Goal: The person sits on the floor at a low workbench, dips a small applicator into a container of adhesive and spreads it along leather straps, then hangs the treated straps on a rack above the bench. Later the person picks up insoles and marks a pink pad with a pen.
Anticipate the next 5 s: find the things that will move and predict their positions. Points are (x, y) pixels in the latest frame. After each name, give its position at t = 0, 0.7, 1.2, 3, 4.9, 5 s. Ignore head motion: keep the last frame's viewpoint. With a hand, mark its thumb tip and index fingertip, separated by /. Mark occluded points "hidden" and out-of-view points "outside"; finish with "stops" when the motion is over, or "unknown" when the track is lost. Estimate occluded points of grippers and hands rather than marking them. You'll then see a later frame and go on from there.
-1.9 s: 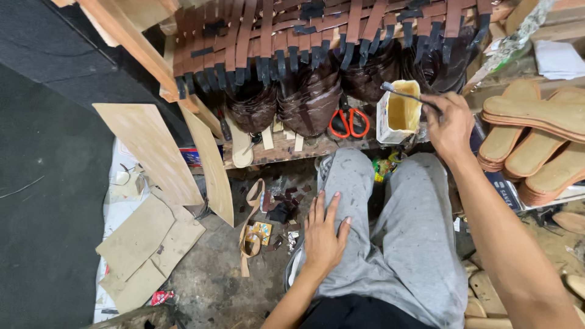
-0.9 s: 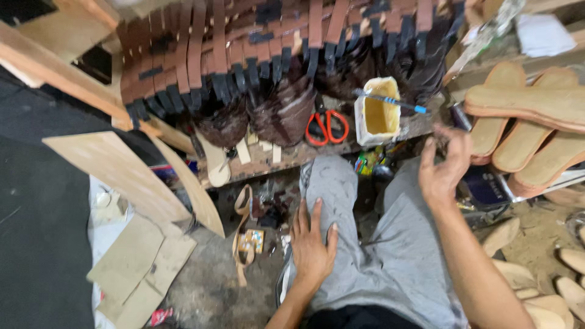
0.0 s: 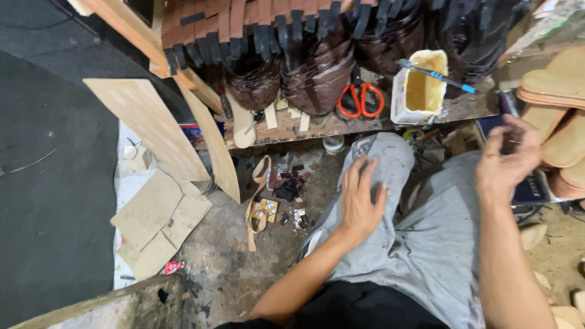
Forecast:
white glue container: (420, 87) (417, 86) (359, 164) hidden (302, 147) (302, 147)
blue glue applicator brush: (437, 76) (433, 79) (379, 169) hidden hidden hidden
long pale flexible board: (216, 146) (216, 146) (216, 146) (216, 146) (263, 290) (248, 237)
left hand: (385, 187)/(374, 160) (419, 117)/(388, 97) (361, 196)/(338, 175) (303, 167)/(294, 162) unknown
right hand: (499, 135)/(505, 125) (466, 106)/(485, 78) (488, 110)/(508, 86) unknown

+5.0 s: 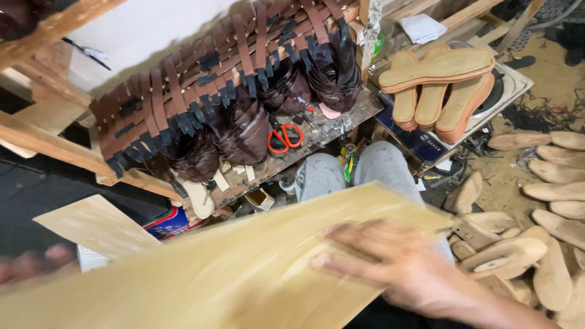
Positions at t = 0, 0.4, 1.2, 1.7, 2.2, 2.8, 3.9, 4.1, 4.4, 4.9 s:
long pale flexible board: (229, 279) (401, 206) (389, 198) stops
left hand: (2, 265)/outside (215, 240)/(239, 203) (373, 239)/(345, 202) (382, 248)/(373, 218) (321, 198)/(326, 172) (331, 199)/(336, 177) (376, 216)/(380, 201) (373, 219)/(380, 222) (330, 207)/(336, 217) (266, 239)/(275, 256)
right hand: (378, 273)/(327, 258) (405, 249)/(396, 213) (374, 177)/(374, 211) (373, 192)/(368, 211) (379, 177)/(352, 191) (350, 191)/(350, 228) (381, 205)/(353, 162) (370, 214)/(343, 172) (375, 241)/(346, 164) (373, 181)/(368, 155)

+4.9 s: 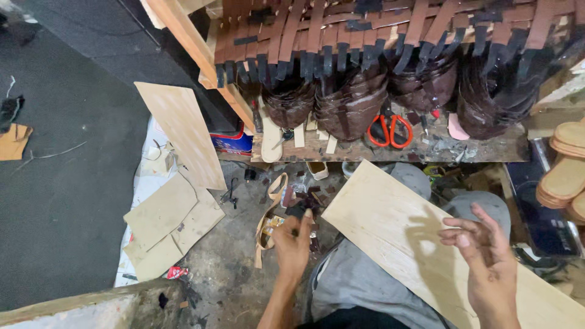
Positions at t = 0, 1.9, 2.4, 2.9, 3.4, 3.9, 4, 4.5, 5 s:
bundle of beige pattern strips: hidden hidden hidden (307, 69) (304, 210) (305, 188) (313, 166) (325, 148) (325, 148)
stack of dark brown shoe uppers: (350, 102) (350, 102) (350, 102) (350, 102) (351, 103) (361, 103) (363, 98) (361, 98) (349, 104)
right hand: (460, 236)/(472, 205) outside outside (370, 91)/(366, 81) (340, 146)/(333, 98) (350, 101)/(356, 77) (357, 84)/(362, 60) (363, 70)/(376, 43) (378, 145)/(381, 112)

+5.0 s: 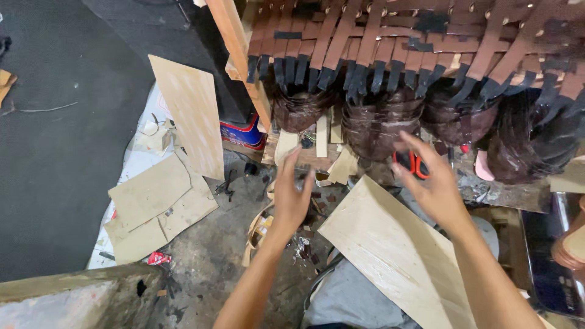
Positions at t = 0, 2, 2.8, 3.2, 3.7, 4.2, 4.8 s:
long pale flexible board: (411, 260) (201, 115) (244, 106) (231, 100) stops
pale board with whitish streaks: (190, 111) (208, 169) (238, 108) (222, 101) stops
left hand: (307, 175)/(296, 151) (196, 112)/(188, 100) (243, 114)/(244, 104) (255, 160)/(252, 151) (362, 269)/(359, 242) (391, 284)/(399, 247) (384, 292)/(394, 259)
right hand: (401, 171)/(410, 138) (526, 288)/(548, 279) (519, 307)/(531, 297) (510, 307)/(523, 299) (485, 283)/(530, 279) (429, 312)/(478, 299) (420, 292)/(468, 276)

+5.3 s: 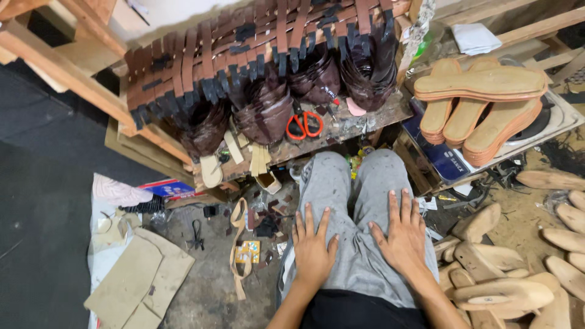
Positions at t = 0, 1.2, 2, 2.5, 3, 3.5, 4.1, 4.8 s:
orange-handled scissors: (303, 122) (319, 111) (323, 116) stops
black-handled hammer: hidden (310, 136) (318, 141) (339, 119) (339, 126) stops
left hand: (337, 236)/(326, 207) (337, 231)/(324, 205) (332, 230)/(319, 205) (329, 231)/(316, 205) (320, 225)/(300, 200) (320, 195)/(305, 174) (320, 190)/(306, 174) (329, 183)/(318, 167)
right hand: (371, 224)/(394, 191) (327, 125)/(324, 113) (334, 139)/(319, 135) (351, 140)/(348, 119) (374, 211)/(385, 180) (370, 215)/(392, 183) (361, 124)/(363, 119) (373, 107)/(374, 104)

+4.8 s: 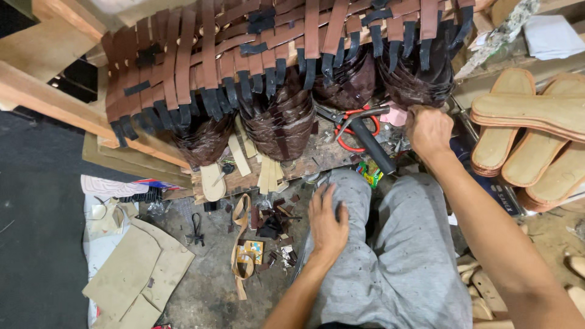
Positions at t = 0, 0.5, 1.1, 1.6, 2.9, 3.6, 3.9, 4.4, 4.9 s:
black-handled hammer: (367, 139) (353, 142) (318, 181) (323, 181) (336, 138) stops
pink pad: (394, 115) (394, 115) (394, 115) (394, 115) (390, 177) (414, 241) (416, 242) (415, 241) (416, 262)
dark marker pen: hidden hidden hidden hidden (418, 185) (417, 250) (419, 250) (419, 248) (427, 269)
stack of tan insoles: (535, 114) (535, 114) (535, 114) (535, 114) (535, 114) (531, 116) (531, 116) (566, 114) (404, 207)
left hand: (347, 201)/(336, 182) (361, 162)/(354, 158) (324, 203)/(321, 196) (331, 206)/(324, 195) (381, 192)/(378, 178) (467, 134)/(482, 81) (461, 127)/(475, 91) (484, 124)/(500, 85) (358, 229)/(359, 193)
right hand: (407, 113)/(408, 109) (407, 129)/(408, 121) (372, 126)/(362, 119) (352, 123)/(365, 114) (406, 189)/(403, 187) (411, 248)/(415, 237) (412, 247)/(416, 238) (413, 244)/(416, 236) (416, 274)/(434, 253)

